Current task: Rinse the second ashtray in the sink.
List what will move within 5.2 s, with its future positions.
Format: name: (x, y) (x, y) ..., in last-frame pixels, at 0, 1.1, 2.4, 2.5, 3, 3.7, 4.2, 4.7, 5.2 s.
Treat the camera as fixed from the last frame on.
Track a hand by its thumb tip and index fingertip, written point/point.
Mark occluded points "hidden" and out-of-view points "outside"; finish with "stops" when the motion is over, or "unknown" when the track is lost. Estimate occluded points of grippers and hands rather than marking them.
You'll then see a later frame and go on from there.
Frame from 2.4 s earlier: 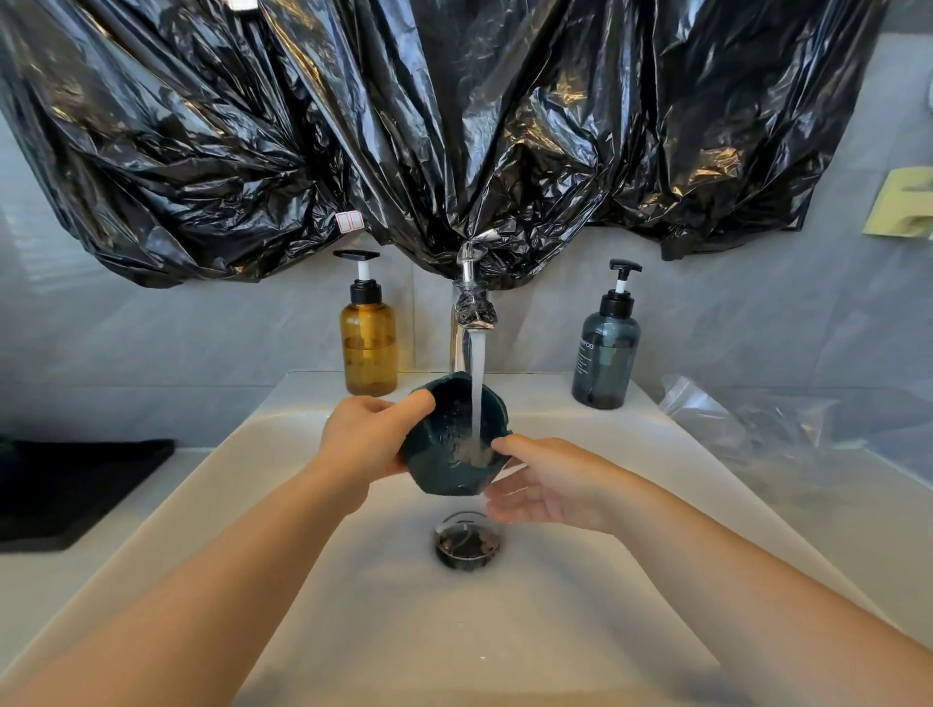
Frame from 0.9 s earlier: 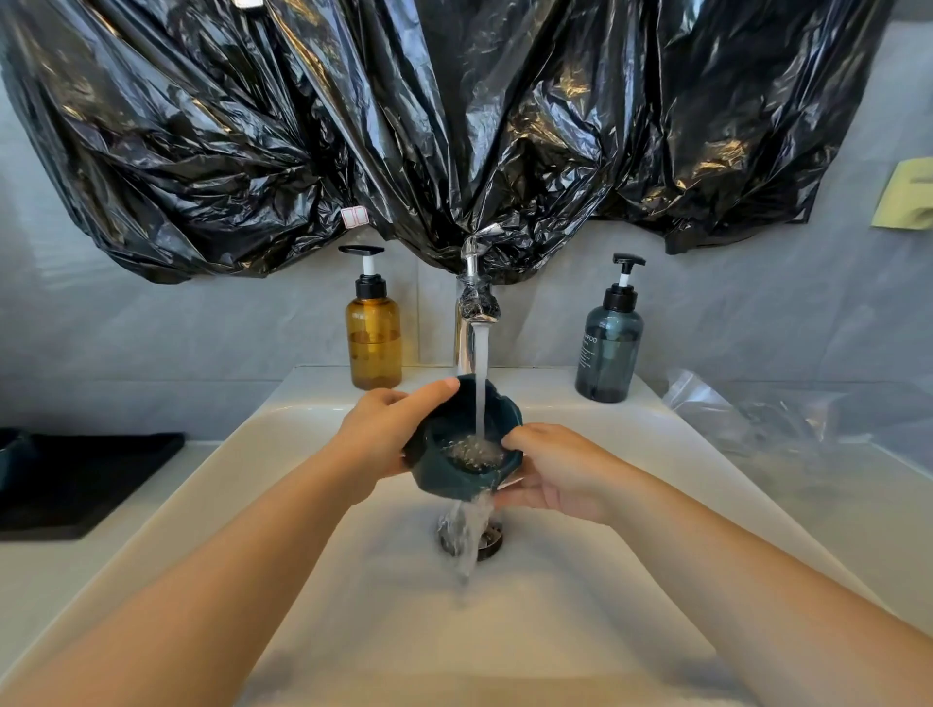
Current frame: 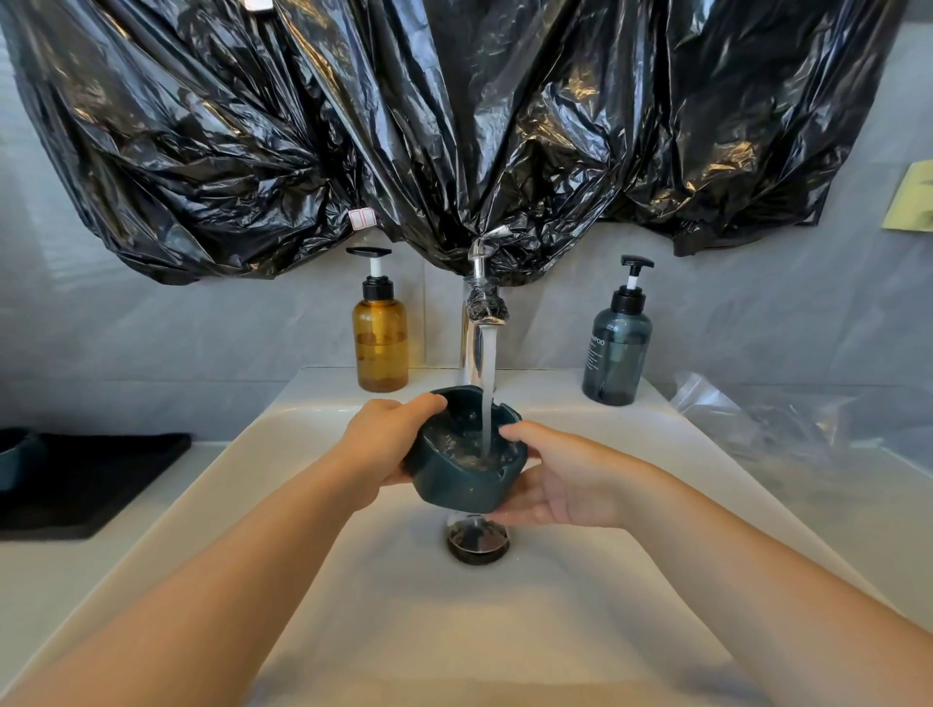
dark teal ceramic ashtray: (466, 450) (502, 423) (468, 462) (456, 445) (484, 454) (484, 457) (496, 448) (494, 472) (486, 440)
left hand: (445, 396)/(437, 415) (452, 426)/(438, 429) (438, 418)/(434, 425) (431, 395)/(427, 405) (401, 378)/(402, 402) (421, 380)/(418, 396) (484, 465)/(483, 456) (492, 445)/(497, 461) (471, 399)/(486, 411)
right hand: (498, 440)/(487, 463) (513, 382)/(524, 352) (510, 452)/(492, 464) (501, 438)/(484, 448) (522, 442)/(510, 449) (522, 442)/(511, 447) (520, 417)/(515, 431) (521, 409)/(514, 447) (520, 380)/(481, 430)

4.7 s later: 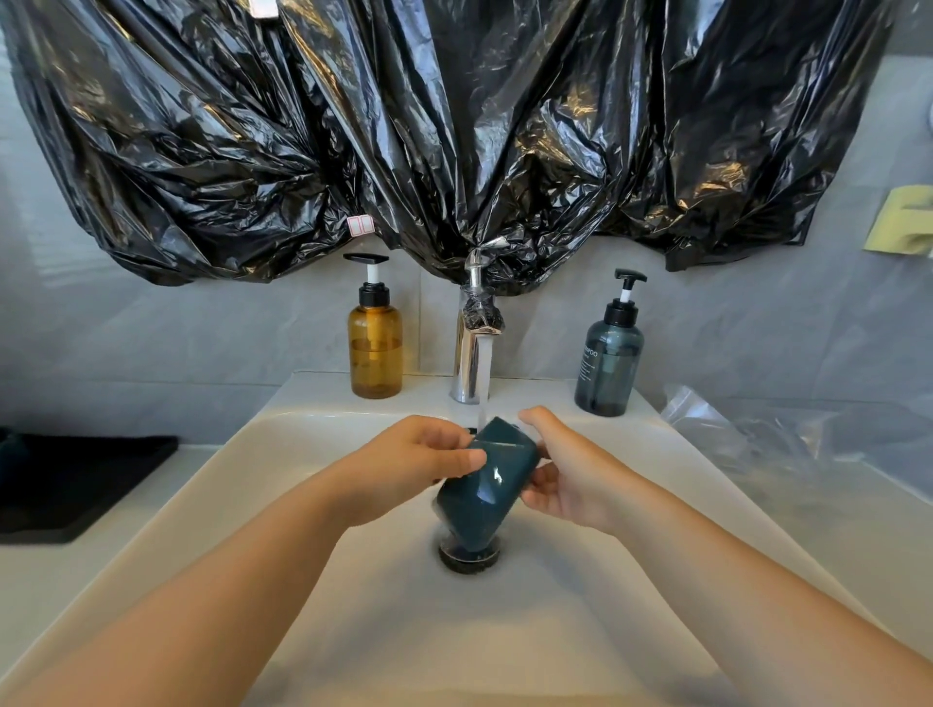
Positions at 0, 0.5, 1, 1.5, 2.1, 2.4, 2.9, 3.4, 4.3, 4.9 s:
dark teal ceramic ashtray: (487, 481) (479, 448) (479, 452) (484, 450) (476, 440) (471, 450) (478, 451) (472, 448) (469, 443) (473, 433)
left hand: (486, 454)/(491, 470) (466, 408)/(480, 420) (461, 418)/(483, 421) (469, 425)/(484, 433) (455, 405)/(468, 410) (455, 409)/(470, 415) (459, 403)/(469, 414) (454, 402)/(462, 411) (448, 394)/(460, 409) (446, 384)/(459, 406)
right hand: (515, 419)/(507, 456) (514, 390)/(474, 438) (502, 390)/(484, 421) (500, 394)/(487, 434) (483, 405)/(488, 421) (494, 397)/(468, 443) (503, 393)/(482, 431) (494, 387)/(477, 430) (496, 392)/(463, 429) (494, 395)/(472, 425)

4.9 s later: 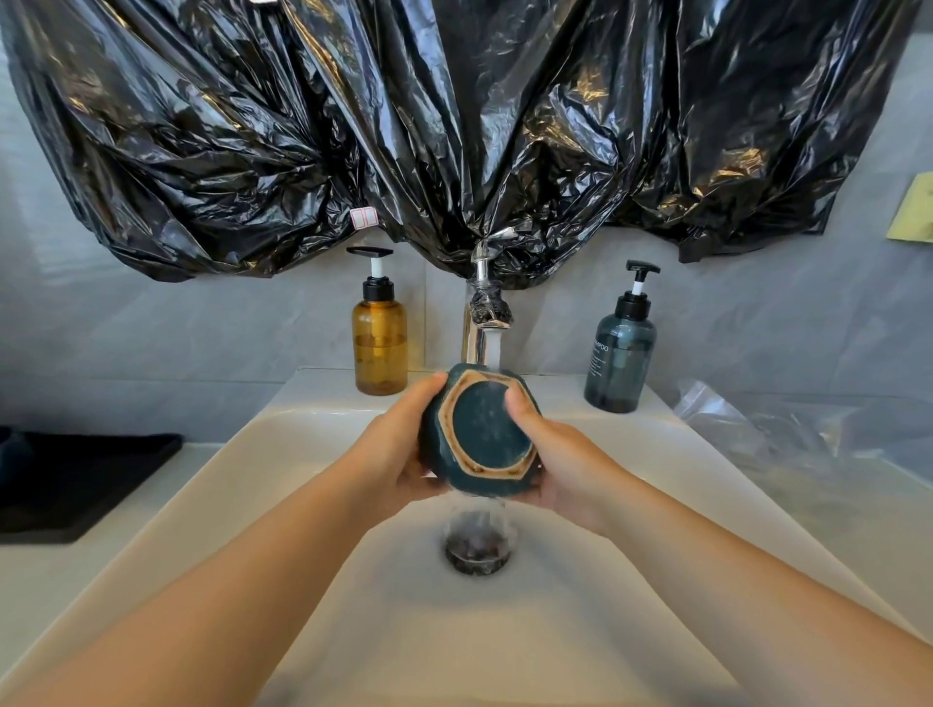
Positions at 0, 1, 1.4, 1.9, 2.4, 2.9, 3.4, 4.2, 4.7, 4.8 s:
dark teal ceramic ashtray: (481, 430) (477, 438) (481, 435) (485, 429) (488, 429) (467, 451) (506, 448) (485, 454) (468, 462) (468, 465)
left hand: (453, 379)/(466, 403) (429, 402)/(445, 405) (446, 394)/(454, 407) (485, 386)/(471, 408) (470, 393)/(458, 456) (443, 396)/(448, 413) (421, 390)/(426, 420) (453, 405)/(457, 443) (452, 408)/(442, 428) (456, 410)/(444, 430)
right hand: (503, 390)/(479, 422) (517, 407)/(493, 427) (529, 394)/(505, 425) (531, 380)/(511, 430) (521, 386)/(505, 424) (498, 413)/(471, 440) (537, 400)/(518, 421) (521, 405)/(494, 429) (526, 258)/(546, 220) (502, 243)/(523, 197)

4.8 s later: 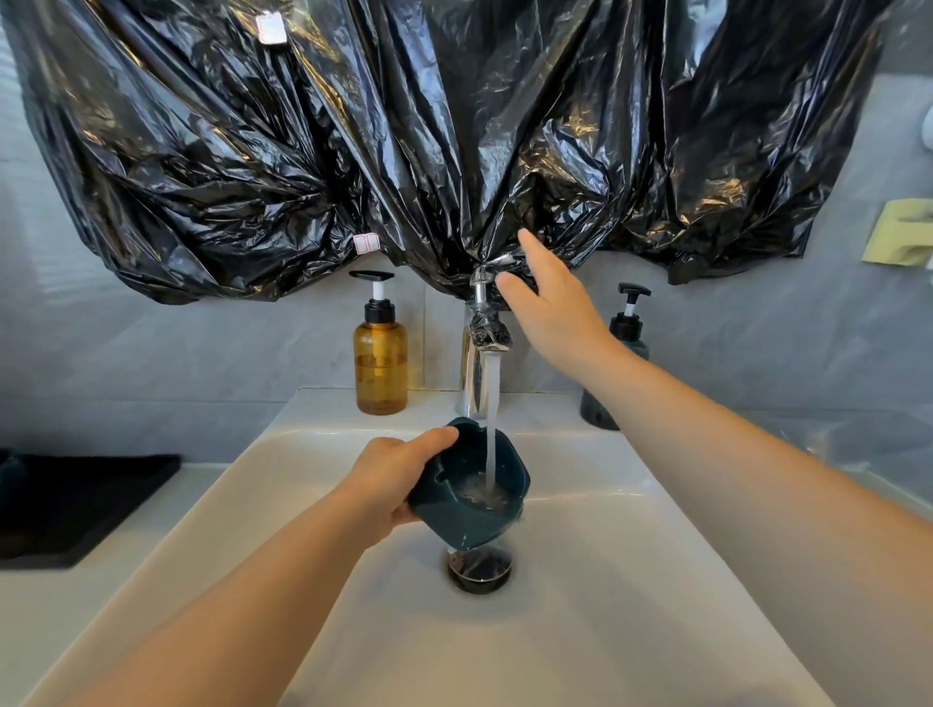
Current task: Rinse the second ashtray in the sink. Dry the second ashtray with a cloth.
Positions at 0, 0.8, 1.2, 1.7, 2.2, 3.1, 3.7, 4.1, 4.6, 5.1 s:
dark teal ceramic ashtray: (469, 484) (480, 438) (489, 459) outside outside (539, 478) (529, 500) (530, 516) (540, 514) (540, 523)
gray cloth: hidden hidden outside outside outside (680, 408) (644, 570) (642, 584) (646, 549) (617, 569)
left hand: (458, 430)/(445, 450) (498, 460)/(487, 394) (507, 457)/(477, 408) outside/(617, 686) outside (515, 402)/(472, 431) (517, 440)/(478, 456) (517, 460)/(491, 475) (522, 459)/(501, 469) (535, 464)/(505, 468)
right hand: (501, 270)/(520, 226) (592, 408)/(594, 359) (677, 449)/(668, 399) outside outside outside (727, 553)/(735, 546) (705, 622)/(722, 624) (677, 434)/(657, 441) (624, 498)/(634, 483)

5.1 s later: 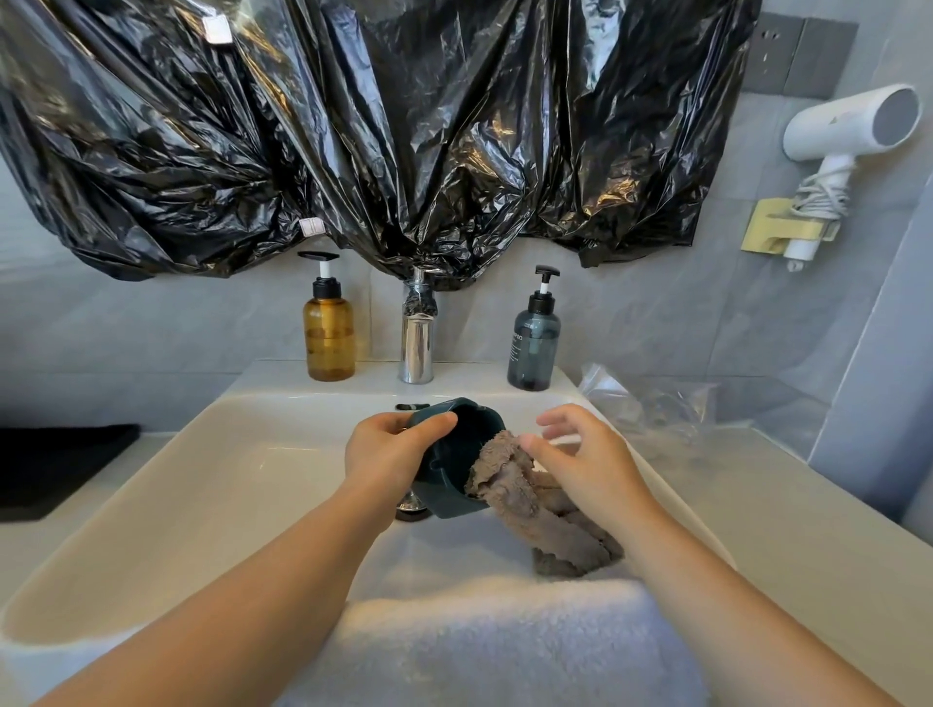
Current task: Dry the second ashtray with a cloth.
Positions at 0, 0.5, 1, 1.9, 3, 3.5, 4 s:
dark teal ceramic ashtray: (455, 456) (460, 463) (476, 454) (491, 455) (495, 449) (508, 437) (516, 420)
left hand: (450, 409)/(430, 416) (465, 420)/(442, 416) (471, 415)/(448, 406) (491, 428)/(465, 404) (499, 447)/(476, 439) (504, 463)/(486, 439) (524, 467)/(494, 426)
right hand: (520, 434)/(530, 424) (505, 459)/(499, 431) (488, 446)/(521, 456) (493, 487)/(514, 481) (531, 447)/(536, 453) (528, 441)/(534, 450) (536, 440)/(539, 440)

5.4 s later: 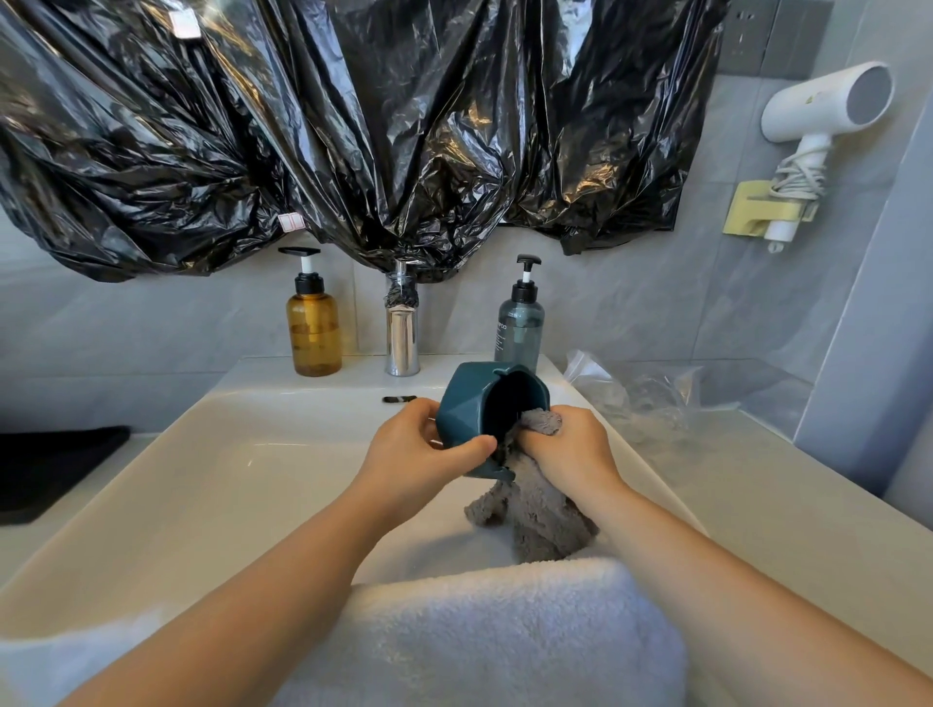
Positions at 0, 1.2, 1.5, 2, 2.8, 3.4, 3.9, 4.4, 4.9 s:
dark teal ceramic ashtray: (491, 418) (481, 434) (485, 420) (479, 439) (479, 427) (477, 448) (473, 429) (480, 421) (472, 435)
left hand: (494, 441)/(462, 415) (476, 441)/(458, 419) (482, 446)/(464, 414) (485, 468)/(457, 430) (470, 442)/(453, 428) (471, 444)/(458, 430) (469, 435)/(460, 418) (478, 445)/(449, 422) (475, 432)/(448, 413)
right hand: (525, 429)/(532, 443) (517, 434)/(519, 440) (509, 433)/(516, 442) (514, 443)/(516, 451) (478, 442)/(507, 442) (511, 455)/(524, 445) (496, 443)/(511, 440) (512, 425)/(515, 442) (508, 423)/(514, 436)

